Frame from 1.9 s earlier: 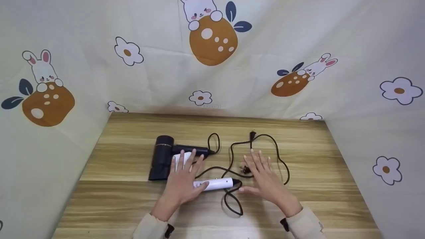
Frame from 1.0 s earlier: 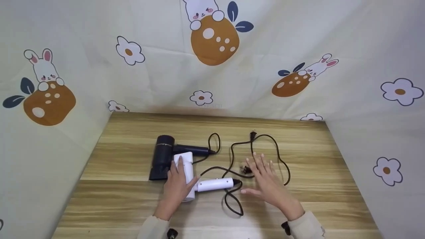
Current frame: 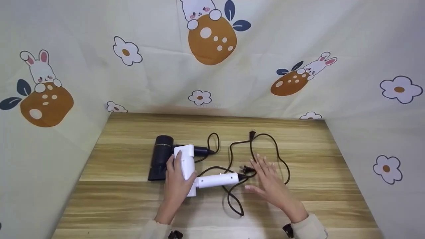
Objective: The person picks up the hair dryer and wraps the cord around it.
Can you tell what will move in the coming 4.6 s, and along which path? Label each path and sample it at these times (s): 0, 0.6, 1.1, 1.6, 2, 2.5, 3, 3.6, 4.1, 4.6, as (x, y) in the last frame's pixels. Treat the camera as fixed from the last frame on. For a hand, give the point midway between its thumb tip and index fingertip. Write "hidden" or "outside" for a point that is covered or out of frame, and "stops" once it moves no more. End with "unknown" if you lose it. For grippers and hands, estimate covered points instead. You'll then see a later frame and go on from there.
left hand: (185, 163) (184, 164) (189, 168) (183, 163) (185, 169) (182, 173) (179, 168) (177, 163) (182, 168) (186, 175)
right hand: (247, 175) (254, 169) (250, 164) (239, 188) (245, 184) (250, 174) (244, 182) (239, 191) (249, 186) (249, 180)

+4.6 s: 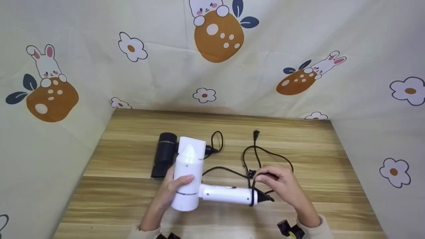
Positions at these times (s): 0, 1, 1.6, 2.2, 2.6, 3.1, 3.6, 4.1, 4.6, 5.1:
white hair dryer with black cord: (196, 185) (190, 176) (187, 174) (196, 182) (196, 186) (197, 188) (192, 179) (188, 173) (188, 173) (197, 181)
left hand: (189, 173) (179, 165) (177, 161) (189, 167) (191, 173) (191, 174) (181, 167) (177, 162) (178, 160) (190, 166)
right hand: (253, 180) (242, 184) (245, 191) (248, 183) (251, 181) (246, 184) (241, 181) (237, 189) (241, 191) (245, 184)

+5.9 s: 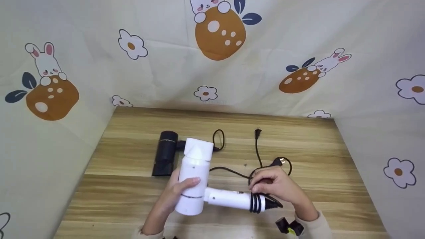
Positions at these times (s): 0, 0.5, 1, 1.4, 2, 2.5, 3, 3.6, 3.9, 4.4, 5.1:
white hair dryer with black cord: (201, 189) (200, 187) (197, 180) (193, 175) (190, 172) (198, 179) (203, 186) (204, 188) (202, 187) (198, 181) (193, 174)
left hand: (195, 176) (193, 174) (186, 167) (183, 163) (180, 159) (191, 164) (198, 172) (199, 176) (195, 174) (189, 169) (183, 162)
right hand: (249, 190) (246, 184) (243, 183) (241, 186) (240, 190) (247, 183) (249, 181) (250, 182) (245, 183) (241, 187) (236, 195)

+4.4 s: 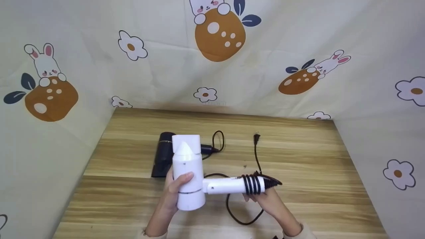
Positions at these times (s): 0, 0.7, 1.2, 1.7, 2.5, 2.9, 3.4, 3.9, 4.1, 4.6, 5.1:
white hair dryer with black cord: (198, 183) (193, 175) (197, 178) (202, 183) (206, 191) (205, 192) (202, 189) (198, 183) (197, 180) (196, 177) (200, 181)
left hand: (189, 171) (183, 163) (189, 164) (197, 169) (202, 177) (199, 181) (192, 177) (188, 171) (186, 169) (188, 166) (194, 166)
right hand: (241, 189) (235, 197) (243, 197) (245, 191) (246, 186) (244, 187) (242, 189) (237, 192) (235, 195) (242, 200) (244, 200)

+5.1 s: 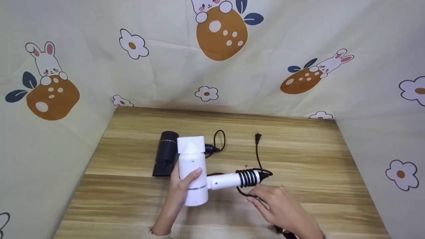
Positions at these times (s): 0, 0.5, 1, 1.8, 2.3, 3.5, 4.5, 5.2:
white hair dryer with black cord: (201, 181) (209, 189) (208, 193) (207, 193) (201, 185) (203, 183) (208, 191) (204, 188)
left hand: (194, 166) (204, 171) (203, 177) (198, 181) (189, 173) (197, 167) (203, 179) (195, 174)
right hand: (245, 200) (247, 195) (246, 192) (240, 190) unknown

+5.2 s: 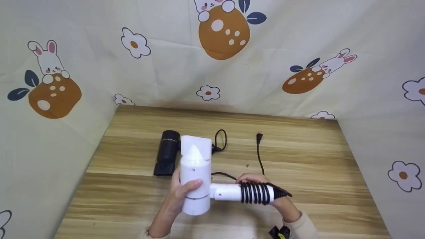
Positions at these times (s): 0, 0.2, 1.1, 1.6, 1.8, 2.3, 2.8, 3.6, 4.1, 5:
white hair dryer with black cord: (205, 187) (203, 181) (203, 178) (214, 191) (212, 193) (212, 196) (213, 198) (246, 159) (296, 139) (288, 140)
left hand: (197, 174) (192, 168) (195, 164) (210, 174) (210, 175) (209, 182) (208, 191) (200, 167) (190, 171) (190, 175)

